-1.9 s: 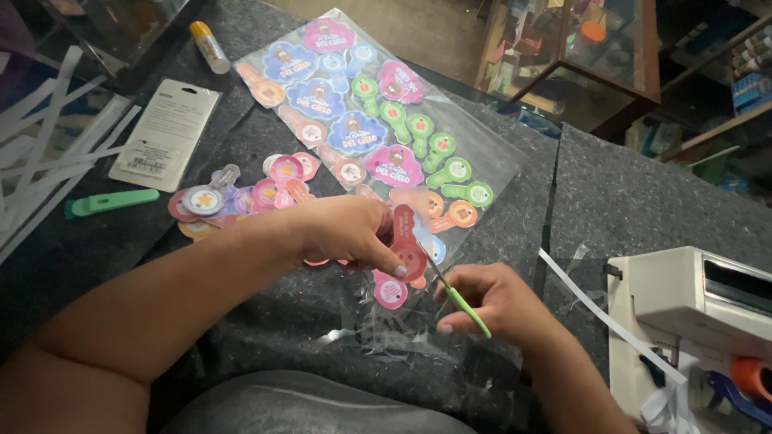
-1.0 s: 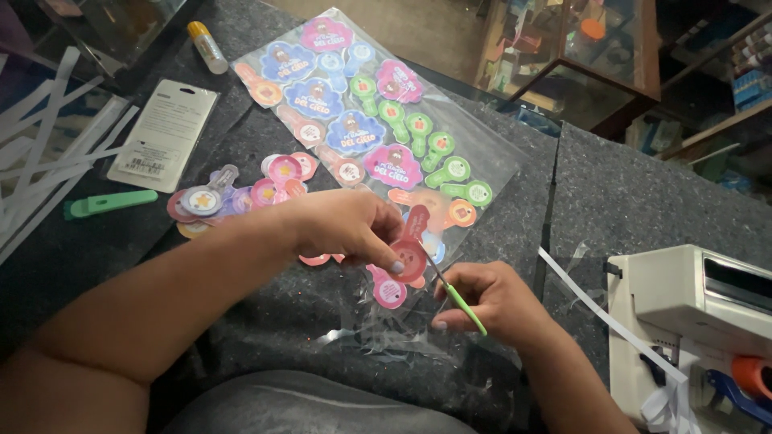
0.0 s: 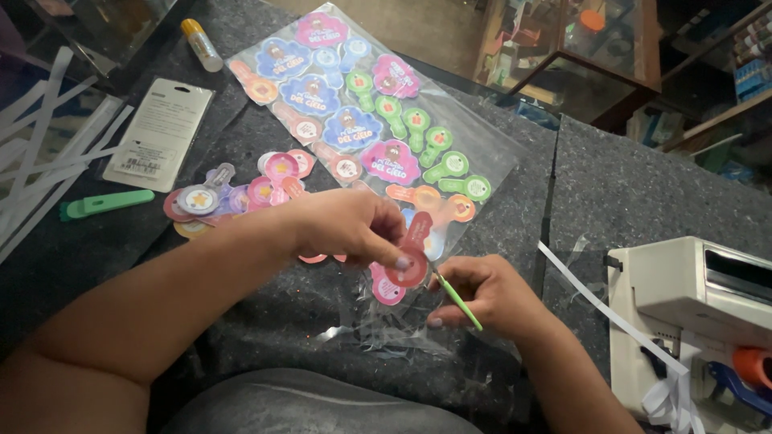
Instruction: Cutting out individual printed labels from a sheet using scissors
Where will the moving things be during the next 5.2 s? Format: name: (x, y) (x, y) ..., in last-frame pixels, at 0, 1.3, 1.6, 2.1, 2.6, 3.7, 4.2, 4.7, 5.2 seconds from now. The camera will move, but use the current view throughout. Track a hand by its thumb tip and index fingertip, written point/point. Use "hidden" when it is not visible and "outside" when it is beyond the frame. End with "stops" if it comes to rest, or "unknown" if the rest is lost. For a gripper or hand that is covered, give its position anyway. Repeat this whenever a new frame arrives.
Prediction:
green-handled scissors: (444, 283) (455, 272) (454, 273) (456, 275) (461, 276) (456, 288) (459, 290) (459, 280) (455, 275)
red spoon-shaped label: (410, 253) (433, 241) (429, 244) (426, 251) (436, 248) (443, 248) (443, 254) (435, 259) (428, 265)
left hand: (404, 266)/(391, 257) (431, 244)/(429, 242) (424, 246)/(422, 244) (421, 250)/(418, 247) (434, 251)/(429, 250) (446, 258)/(438, 266) (432, 237)/(429, 234) (424, 238)/(422, 236) (422, 242)/(418, 245)
right hand: (429, 320)/(433, 295) (421, 299)/(434, 270) (430, 306)/(441, 278) (437, 313)/(442, 284) (430, 303)/(439, 274) (420, 306)/(441, 281) (429, 305)/(447, 274) (435, 317)/(438, 273) (436, 323)/(441, 286)

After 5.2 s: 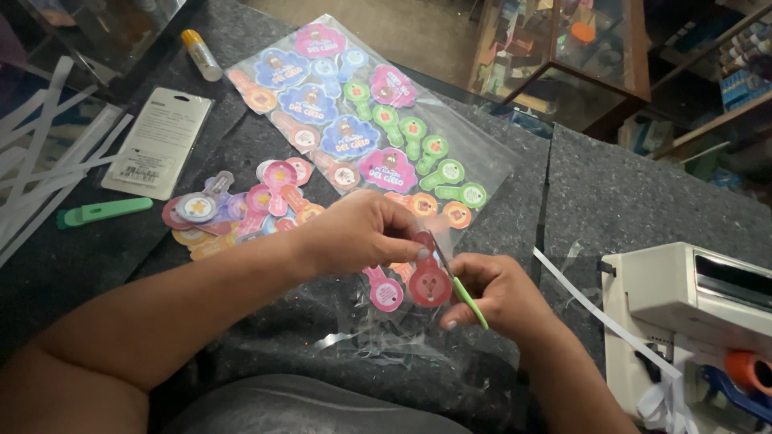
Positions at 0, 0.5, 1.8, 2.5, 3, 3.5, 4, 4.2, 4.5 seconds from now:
red spoon-shaped label: (428, 271) (434, 277) (428, 267) (412, 269) (404, 265) (404, 268) (399, 271) (398, 271) (409, 276)
right hand: (436, 328)/(441, 292) (437, 329)/(436, 287) (437, 319)/(442, 281) (440, 322)/(446, 287) (440, 319)/(446, 285) (437, 321)/(440, 283) (432, 321)/(435, 280) (434, 322)/(435, 281) (431, 318)/(433, 275)

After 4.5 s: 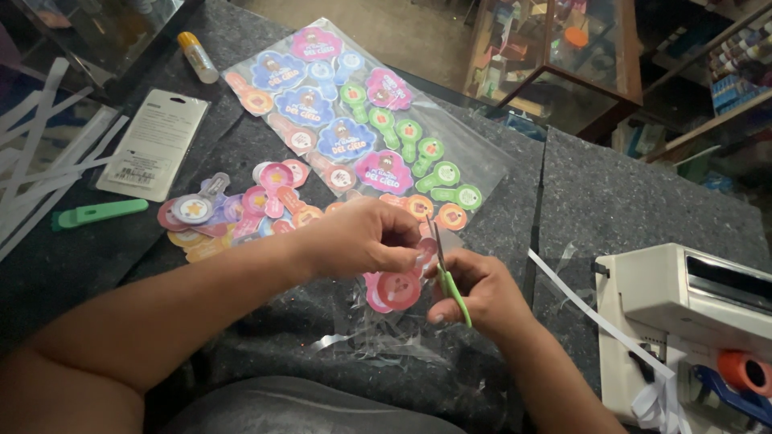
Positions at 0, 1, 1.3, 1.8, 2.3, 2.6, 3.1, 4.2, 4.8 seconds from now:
green-handled scissors: (446, 276) (451, 274) (452, 273) (454, 272) (453, 273) (453, 274) (450, 275) (468, 263) (444, 269)
red spoon-shaped label: (404, 277) (397, 265) (398, 261) (401, 243) (405, 227) (401, 219) (395, 206) (413, 250) (416, 246)
left hand: (411, 253)/(411, 257) (415, 248)/(412, 248) (419, 245)/(414, 249) (417, 238)/(409, 237) (416, 232)/(408, 227) (412, 224)/(404, 218) (405, 213)/(410, 186) (420, 265)/(427, 190) (436, 247)/(423, 252)
right hand: (427, 319)/(428, 277) (430, 319)/(432, 275) (429, 315)/(433, 274) (431, 313)/(437, 277) (431, 319)/(436, 283) (430, 319)/(437, 284) (428, 319)/(434, 286) (433, 279)/(449, 248) (411, 299)/(425, 260)

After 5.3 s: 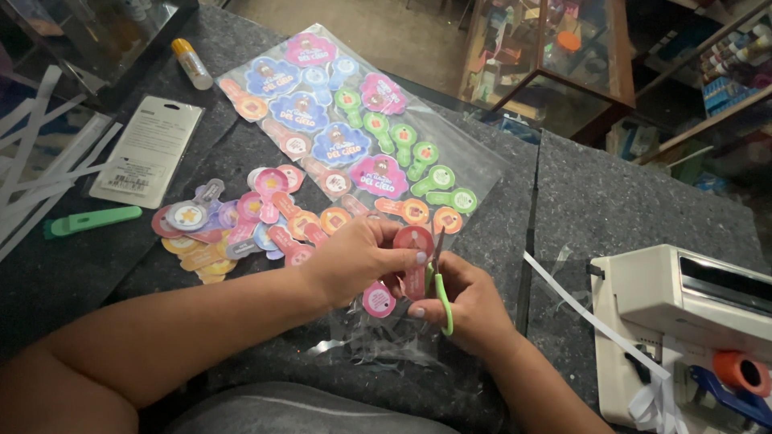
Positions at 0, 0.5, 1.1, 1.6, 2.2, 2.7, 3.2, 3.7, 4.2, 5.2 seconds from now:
green-handled scissors: (437, 276) (439, 275) (444, 276) (449, 279) (449, 280) (462, 267) (464, 255) (461, 257) (467, 257) (483, 254)
red spoon-shaped label: (414, 256) (412, 255) (407, 252) (402, 249) (399, 255) (403, 255) (295, 244) hidden hidden hidden
laminated sheet of colourful labels: (358, 156) (358, 156) (358, 156) (358, 156) (358, 156) (358, 156) (358, 156) (358, 156) (363, 168) (370, 172)
left hand: (429, 260)/(416, 263) (431, 261)/(415, 262) (420, 265)/(414, 264) (404, 260)/(397, 264) (404, 267)/(397, 268) (418, 265)/(404, 263) (308, 216)/(320, 205) (331, 274)/(313, 234) (353, 253)/(329, 225) (391, 241)/(395, 226)
right hand: (403, 311)/(414, 276) (406, 310)/(418, 277) (416, 309)/(428, 284) (424, 313)/(437, 289) (426, 312)/(438, 292) (431, 296)/(441, 273) (438, 278)/(448, 262) (435, 279)/(444, 265) (440, 278)/(452, 262) (444, 269)/(460, 251)

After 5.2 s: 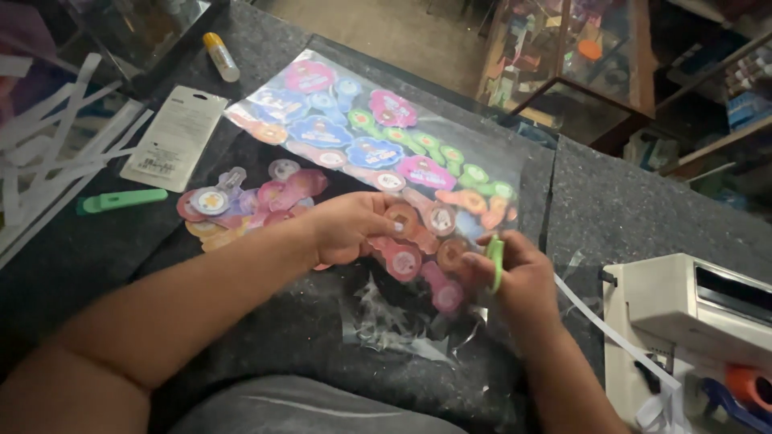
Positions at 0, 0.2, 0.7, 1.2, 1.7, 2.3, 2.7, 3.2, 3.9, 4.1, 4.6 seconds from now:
green-handled scissors: (496, 247) (510, 257) (470, 286) (477, 275) (474, 271) (471, 269) (470, 268) (535, 319) (519, 288) stops
laminated sheet of colourful labels: (388, 163) (398, 149) (404, 134) (400, 140) (401, 139) (399, 138) (398, 138) (397, 136) (410, 140) stops
left hand: (405, 231)/(410, 217) (417, 218)/(419, 199) (428, 180)/(436, 157) (433, 190)/(437, 162) (435, 192)/(437, 167) (433, 191)/(436, 163) (426, 190)/(436, 170) (418, 184)/(430, 161) (425, 188)/(403, 182) (425, 186)/(411, 176) (422, 185)/(416, 177)
right hand: (456, 260)/(473, 243) (470, 280)/(489, 251) (446, 325)/(450, 293) (459, 307)/(462, 285) (451, 299)/(456, 279) (444, 295)/(455, 282) (441, 294)/(458, 291) (528, 358)/(511, 331) (508, 326)/(501, 289) (506, 320)/(502, 287) (508, 322)/(514, 298)

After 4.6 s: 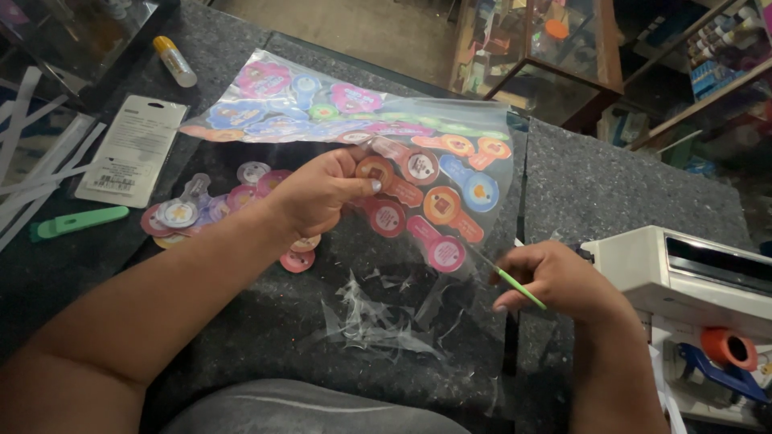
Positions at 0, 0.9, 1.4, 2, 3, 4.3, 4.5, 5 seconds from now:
green-handled scissors: (502, 274) (486, 277) (471, 282) (460, 280) (460, 274) (459, 275) (458, 275) (521, 298)
left hand: (394, 182)/(387, 174) (394, 192)/(394, 174) (394, 196)/(396, 180) (388, 202)/(386, 185) (394, 197)/(387, 181) (394, 204)/(396, 186) (390, 203)/(392, 185) (387, 201)/(403, 183)
right hand: (491, 311)/(496, 287) (481, 316)/(482, 290) (463, 324)/(478, 301) (449, 320)/(461, 298) (441, 309)/(455, 288) (444, 310)/(444, 281) (440, 310)/(449, 290) (516, 336)/(505, 311)

